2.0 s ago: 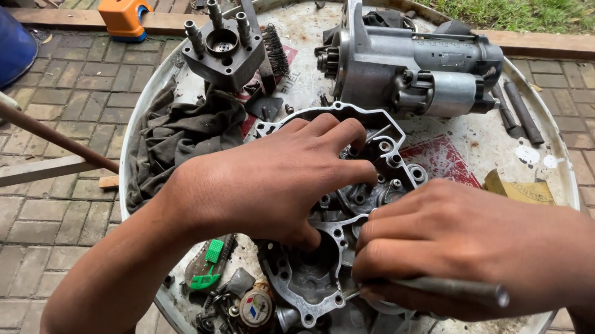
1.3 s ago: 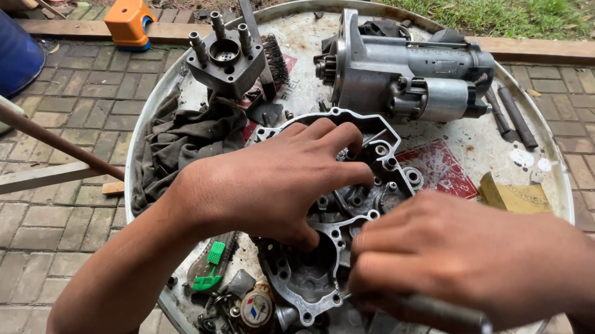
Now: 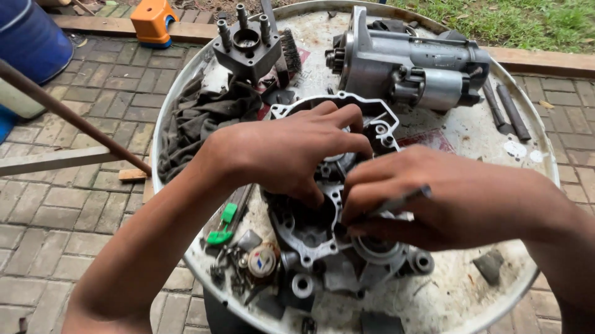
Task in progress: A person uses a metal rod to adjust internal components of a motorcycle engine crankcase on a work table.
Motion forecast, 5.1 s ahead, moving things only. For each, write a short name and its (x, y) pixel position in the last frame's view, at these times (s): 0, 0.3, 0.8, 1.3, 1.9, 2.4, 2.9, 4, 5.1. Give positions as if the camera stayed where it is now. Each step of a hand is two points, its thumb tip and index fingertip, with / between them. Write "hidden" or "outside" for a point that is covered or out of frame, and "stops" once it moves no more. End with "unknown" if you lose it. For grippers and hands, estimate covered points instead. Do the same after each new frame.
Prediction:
thin metal rod tool: (383, 208) (382, 217) (387, 226) (391, 234) (396, 226) (402, 208) (408, 175) (428, 198) (305, 37)
left hand: (313, 209)/(357, 163) (321, 215)/(359, 175) (322, 207)/(367, 153) (299, 165)/(375, 103) (325, 202)/(353, 149) (325, 186)/(350, 133) (339, 177)/(355, 114) (322, 173)/(345, 138) (320, 196)/(277, 219)
right hand: (351, 231)/(355, 226) (350, 250)/(344, 238) (369, 207)/(383, 206) (388, 226)/(391, 220) (379, 244)/(369, 224) (385, 225)/(371, 220) (383, 203)/(375, 193) (416, 208)/(417, 189) (308, 81)/(305, 67)

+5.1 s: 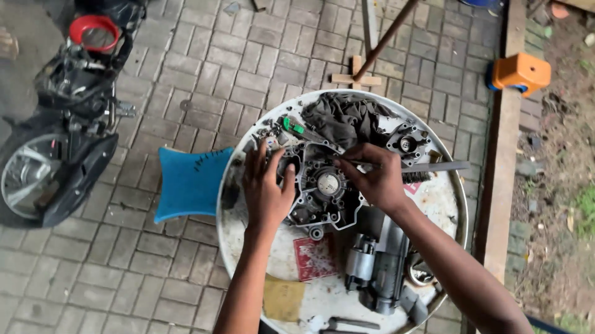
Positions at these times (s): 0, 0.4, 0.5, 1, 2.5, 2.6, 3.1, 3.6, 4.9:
thin metal rod tool: (357, 162) (346, 162) (349, 153) (341, 159) (365, 163) (366, 156) (370, 154) (377, 171) (351, 172)
left hand: (292, 167)/(284, 148) (291, 172)/(283, 153) (288, 173)/(280, 152) (284, 176)/(278, 152) (289, 181)/(283, 156) stops
right hand: (337, 162)/(342, 160) (330, 162)/(334, 159) (333, 156)/(340, 153) (319, 157)/(323, 158) (352, 164)/(354, 160) (350, 161)/(353, 155) (351, 159)/(357, 156) (362, 170)/(367, 171) (335, 175)/(340, 176)

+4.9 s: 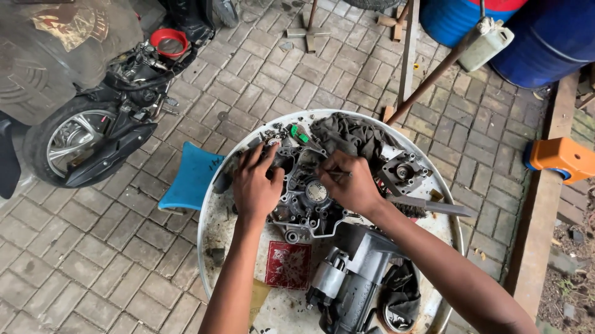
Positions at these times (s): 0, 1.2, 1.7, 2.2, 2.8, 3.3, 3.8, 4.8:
thin metal rod tool: (334, 173) (337, 188) (354, 203) (344, 222) (362, 217) (347, 220) (340, 237) (332, 216)
left hand: (275, 171)/(277, 147) (272, 172)/(274, 148) (272, 172)/(276, 148) (272, 172)/(275, 149) (270, 173)/(274, 149) (272, 174)/(275, 150) (273, 174)/(276, 149) (295, 187)/(288, 166)
right hand: (318, 173)/(323, 175) (316, 189)/(321, 187) (329, 209)/(340, 211) (322, 233)/(333, 231) (342, 224)/(345, 227) (328, 225)/(340, 233) (318, 248)/(333, 246) (312, 223)/(324, 229)

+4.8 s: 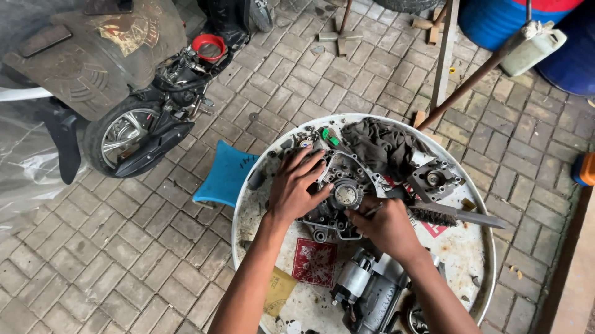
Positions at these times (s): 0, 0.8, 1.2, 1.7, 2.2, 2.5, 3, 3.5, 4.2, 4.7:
thin metal rod tool: (368, 212) (370, 224) (334, 211) (329, 199) (322, 195) (326, 197) (328, 198) (331, 191) (326, 188) (329, 192)
left hand: (333, 183)/(326, 164) (348, 197)/(363, 196) (333, 195)/(358, 183) (324, 188)/(345, 188) (315, 182)/(343, 189) (316, 182)/(349, 184) (323, 181)/(351, 183) (323, 182)/(348, 184) (320, 186)/(337, 202) (316, 183)/(331, 195)
right hand: (349, 218)/(360, 224) (361, 209)/(363, 203) (332, 197)/(336, 193) (333, 188)/(336, 183) (328, 183)/(334, 181) (334, 180)/(339, 181) (339, 183)/(342, 185) (334, 180)/(340, 180) (321, 172)/(321, 178) (330, 178)/(325, 179)

